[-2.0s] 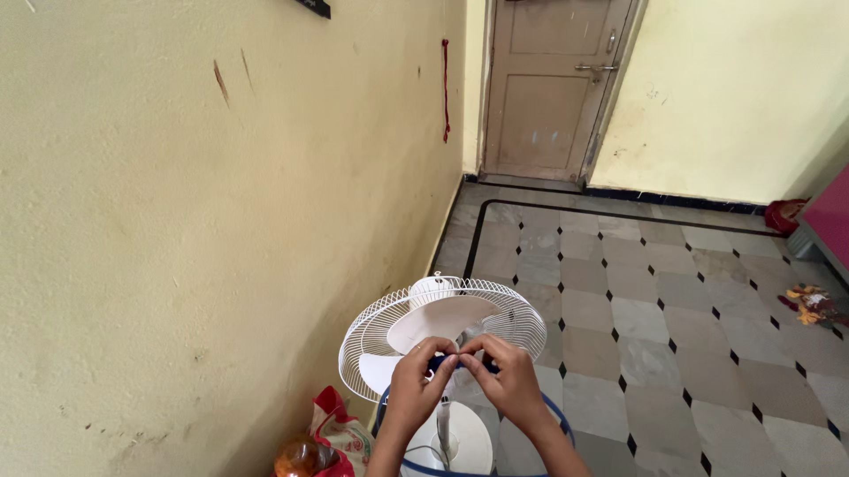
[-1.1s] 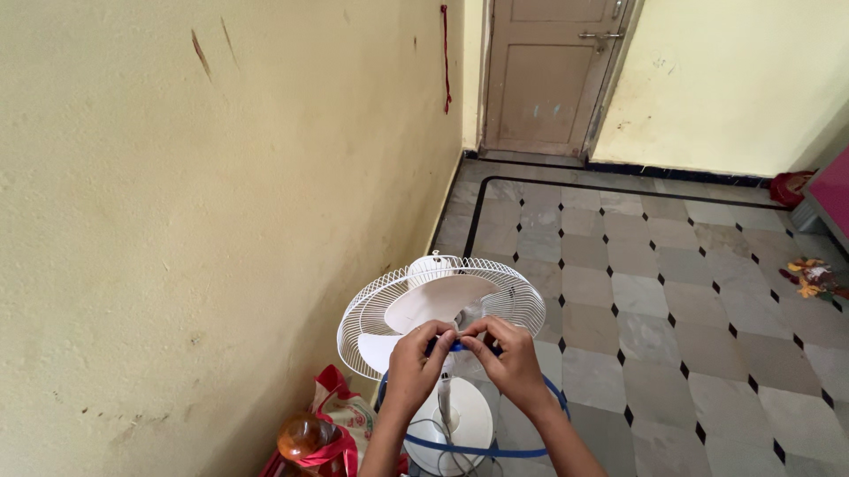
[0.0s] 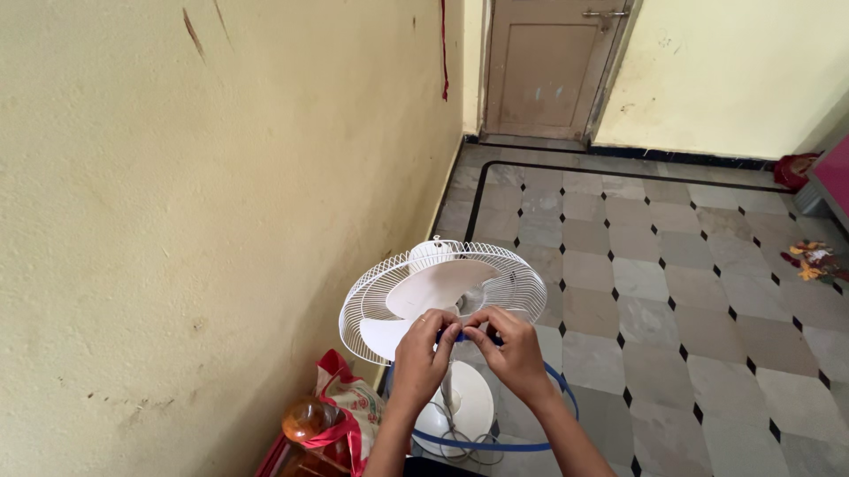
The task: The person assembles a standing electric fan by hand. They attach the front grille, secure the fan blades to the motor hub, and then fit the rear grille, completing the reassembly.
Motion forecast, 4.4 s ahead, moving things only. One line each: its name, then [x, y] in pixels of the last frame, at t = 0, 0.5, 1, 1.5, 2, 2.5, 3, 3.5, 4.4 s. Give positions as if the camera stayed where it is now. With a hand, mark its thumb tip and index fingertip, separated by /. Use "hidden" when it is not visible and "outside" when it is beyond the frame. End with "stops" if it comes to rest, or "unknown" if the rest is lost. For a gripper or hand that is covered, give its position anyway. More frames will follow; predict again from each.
blue plastic fan grille ring: [482, 392] [483, 391] [475, 390] [461, 370] [486, 383] [476, 393] [457, 372] [441, 313] [442, 314]
left hand: [458, 326]/[454, 324] [455, 326]/[453, 327] [455, 329]/[456, 325] [461, 327]/[453, 313] [468, 337]/[466, 323] [467, 335]/[465, 332] [417, 333]/[413, 319] [395, 275]/[392, 265] [373, 275]/[389, 256]
right hand: [464, 331]/[471, 325] [462, 338]/[468, 331] [461, 336]/[468, 329] [479, 318]/[488, 316] [478, 332]/[487, 327] [474, 337]/[485, 333] [473, 322]/[476, 318] [477, 274]/[474, 261] [481, 257]/[467, 246]

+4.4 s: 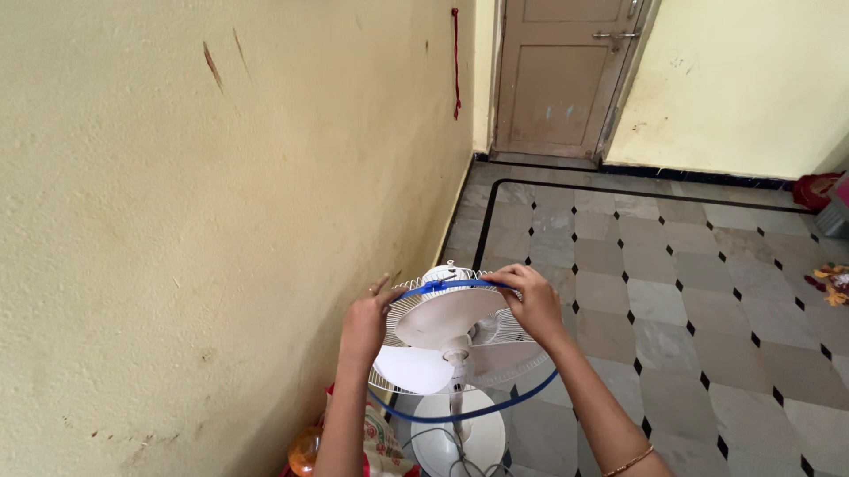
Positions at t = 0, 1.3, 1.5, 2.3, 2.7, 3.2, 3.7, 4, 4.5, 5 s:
blue plastic fan grille ring: [459, 351] [453, 346] [451, 347] [451, 345] [454, 343] [451, 344] [452, 344] [453, 340] [453, 335] [461, 338]
left hand: [386, 307]/[402, 287] [354, 333]/[353, 316] [351, 343]/[349, 326] [363, 373]/[354, 369] [370, 374]/[372, 373] [388, 387]/[390, 380] [408, 392]/[407, 384] [393, 380]/[390, 373] [388, 325]/[367, 289] [471, 294]/[462, 275]
right hand: [500, 290]/[486, 278] [529, 309]/[505, 285] [529, 311]/[504, 287] [528, 309]/[505, 288] [528, 309]/[505, 287] [528, 310]/[503, 287] [526, 305]/[505, 286] [527, 303]/[506, 284] [530, 307]/[507, 284] [532, 308]/[511, 287]

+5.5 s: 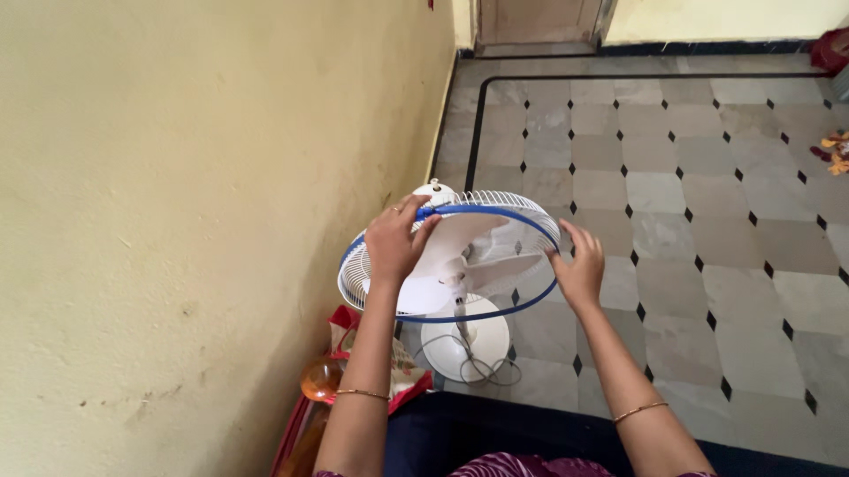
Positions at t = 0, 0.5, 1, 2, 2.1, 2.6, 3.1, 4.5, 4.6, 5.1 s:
blue plastic fan grille ring: [450, 265] [436, 262] [433, 246] [447, 261] [447, 259] [438, 263] stops
left hand: [439, 216]/[426, 199] [442, 226]/[425, 207] [443, 220]/[425, 198] [437, 216]/[420, 196] [436, 213]/[419, 194] [432, 217]/[417, 200] [427, 214]/[413, 201] [413, 220]/[385, 173] [411, 225]/[382, 175] [364, 247]/[354, 226]
right hand: [548, 253]/[562, 224] [464, 334]/[477, 326] [421, 322]/[421, 321] [476, 290]/[474, 283] [482, 287]/[478, 279] [532, 262]/[524, 262] [555, 234]/[549, 230] [430, 215]/[423, 189] [428, 217]/[418, 184] [413, 231]/[405, 215]

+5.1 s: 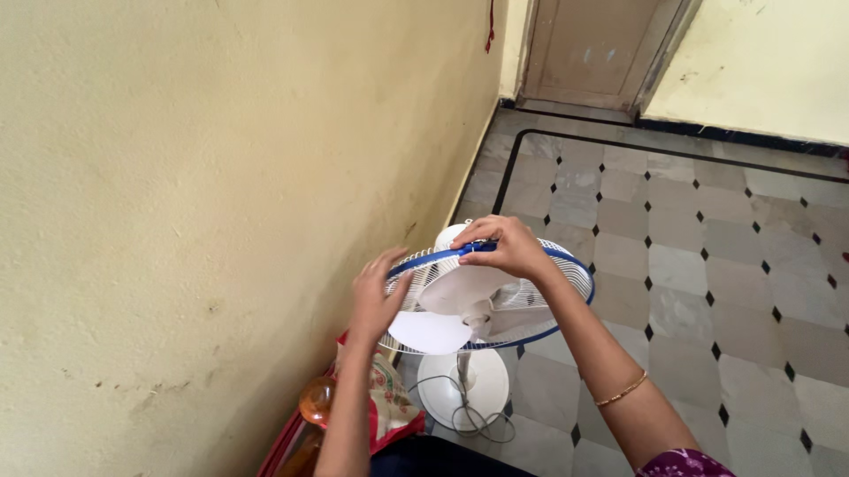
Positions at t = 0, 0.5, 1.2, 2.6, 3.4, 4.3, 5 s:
left hand: [410, 272]/[404, 250] [393, 286]/[384, 270] [380, 297]/[376, 281] [385, 341]/[378, 333] [385, 336]/[382, 329] [382, 288]/[376, 276] [462, 262]/[459, 243]

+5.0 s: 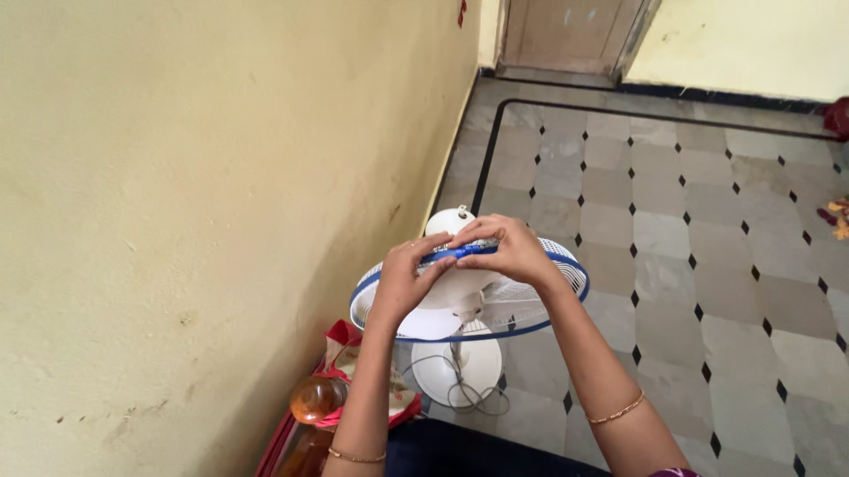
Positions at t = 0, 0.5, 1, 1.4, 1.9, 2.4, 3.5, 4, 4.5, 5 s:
left hand: [453, 259]/[449, 238] [439, 259]/[440, 245] [444, 256]/[447, 243] [455, 260]/[451, 222] [476, 272]/[467, 231] [476, 261]/[463, 230] [472, 253]/[458, 227] [472, 244]/[455, 220] stops
right hand: [459, 266]/[457, 246] [460, 270]/[457, 248] [465, 275]/[461, 253] [464, 269]/[461, 248] [476, 266]/[477, 245] [533, 258]/[534, 246] [590, 274]/[589, 262] [582, 285]/[586, 277] [567, 301]/[571, 292] [556, 305]/[560, 297]

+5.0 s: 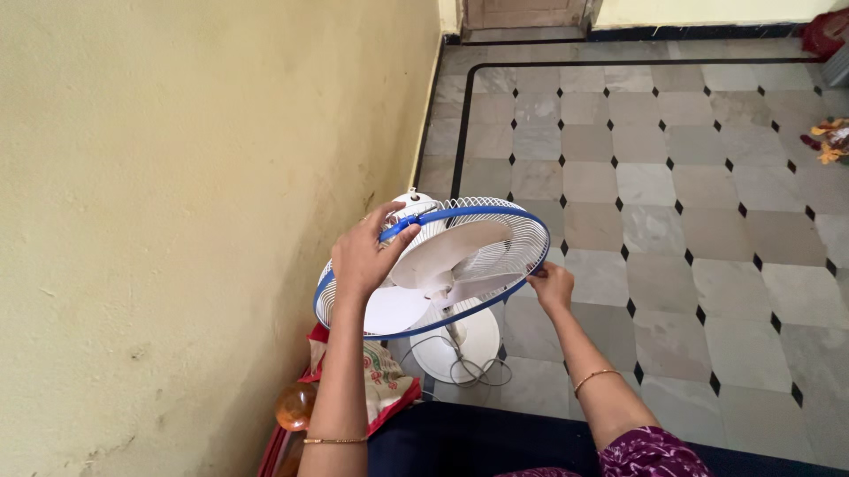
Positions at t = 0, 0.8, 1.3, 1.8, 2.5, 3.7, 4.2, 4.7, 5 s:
blue plastic fan grille ring: [431, 273] [437, 275] [436, 278] [436, 276] [430, 273] [427, 281] [424, 281] [426, 288] [423, 290]
left hand: [418, 229]/[400, 206] [419, 230]/[402, 209] [414, 233]/[396, 211] [409, 235]/[392, 213] [410, 233]/[393, 213] [410, 234]/[395, 213] [410, 236]/[395, 215] [412, 242]/[394, 217] [390, 256]/[378, 232]
right hand: [529, 277]/[532, 268] [495, 299]/[501, 295] [486, 305]/[493, 297] [494, 293]/[498, 287] [539, 252]/[546, 250] [522, 221]/[522, 202] [489, 203]/[465, 200] [426, 205]/[419, 213] [431, 207]/[427, 214]

